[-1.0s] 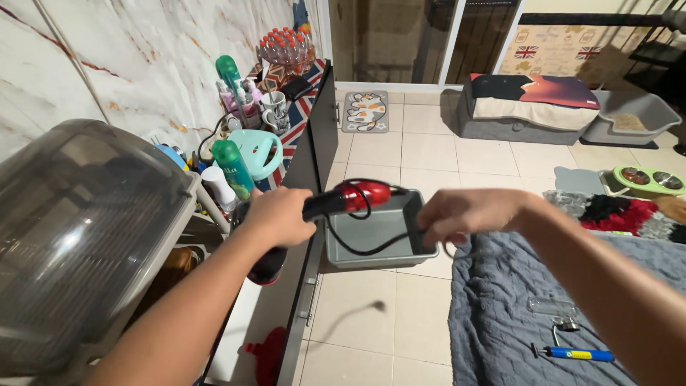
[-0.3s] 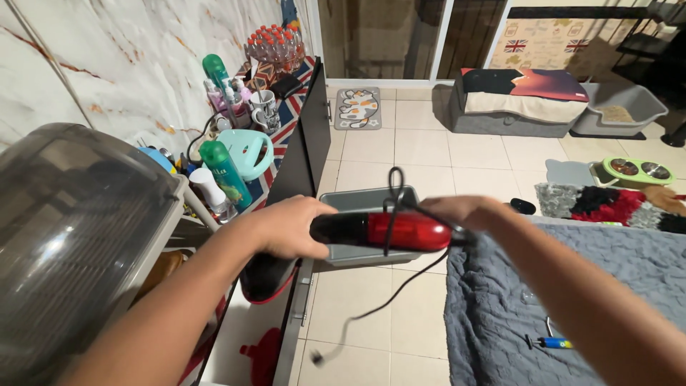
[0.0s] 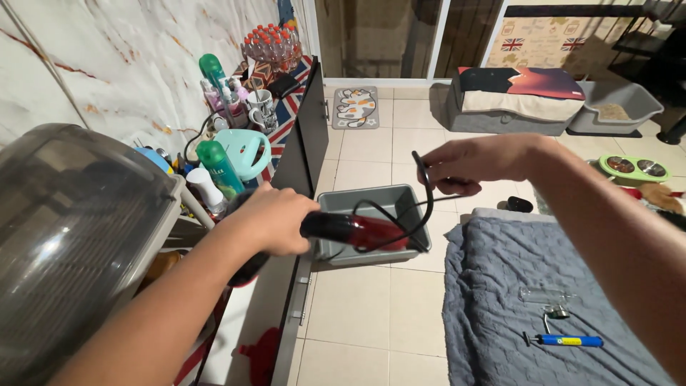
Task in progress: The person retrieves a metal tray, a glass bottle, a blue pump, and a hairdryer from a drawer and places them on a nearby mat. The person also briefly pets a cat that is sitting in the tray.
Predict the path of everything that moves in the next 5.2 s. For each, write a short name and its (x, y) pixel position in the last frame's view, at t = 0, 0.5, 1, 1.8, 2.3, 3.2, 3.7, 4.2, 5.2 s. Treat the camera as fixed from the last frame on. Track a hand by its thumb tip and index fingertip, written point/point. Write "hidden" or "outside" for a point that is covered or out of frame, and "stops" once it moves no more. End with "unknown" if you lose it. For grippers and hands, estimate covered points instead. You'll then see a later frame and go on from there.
red and black corded hairdryer: (319, 225) (315, 161) (362, 177) (357, 186) (327, 160) (324, 144) (364, 137) (453, 117) (601, 119)
left hand: (305, 242)/(315, 221) (309, 184)/(306, 180) (360, 206)/(367, 192) (343, 201)/(352, 185) (318, 176)/(322, 164) (330, 165)/(320, 158) (369, 157)/(364, 152) (446, 140)/(439, 129) (579, 144)/(565, 138)
right hand: (422, 180)/(435, 197) (462, 224)/(457, 233) (484, 266)/(506, 268) (519, 150)/(522, 156) outside outside outside outside outside

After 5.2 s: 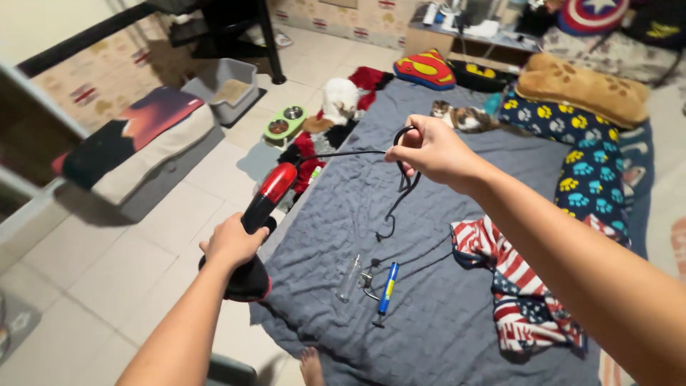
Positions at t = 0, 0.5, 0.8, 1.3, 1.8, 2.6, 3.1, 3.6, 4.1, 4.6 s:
red and black corded hairdryer: (255, 218) (238, 164) (250, 161) (265, 170) (280, 184) (306, 203) (326, 230) (330, 251) (334, 258) (323, 228)
left hand: (267, 230)/(251, 226) (257, 195)/(248, 192) (267, 192)/(260, 189) (274, 198)/(266, 195) (287, 207)/(280, 203) (305, 219)/(301, 214) (326, 241)/(320, 237) (330, 259)/(324, 254) (335, 262)/(327, 260) (324, 192)/(319, 192)
right hand: (388, 158)/(405, 150) (339, 128)/(354, 124) (326, 138)/(340, 135) (329, 165)/(338, 167) (347, 165)/(356, 171) (364, 197)/(371, 202) (367, 230)/(373, 233) (362, 252)/(370, 257) (368, 256)/(380, 261) (387, 220)/(397, 224)

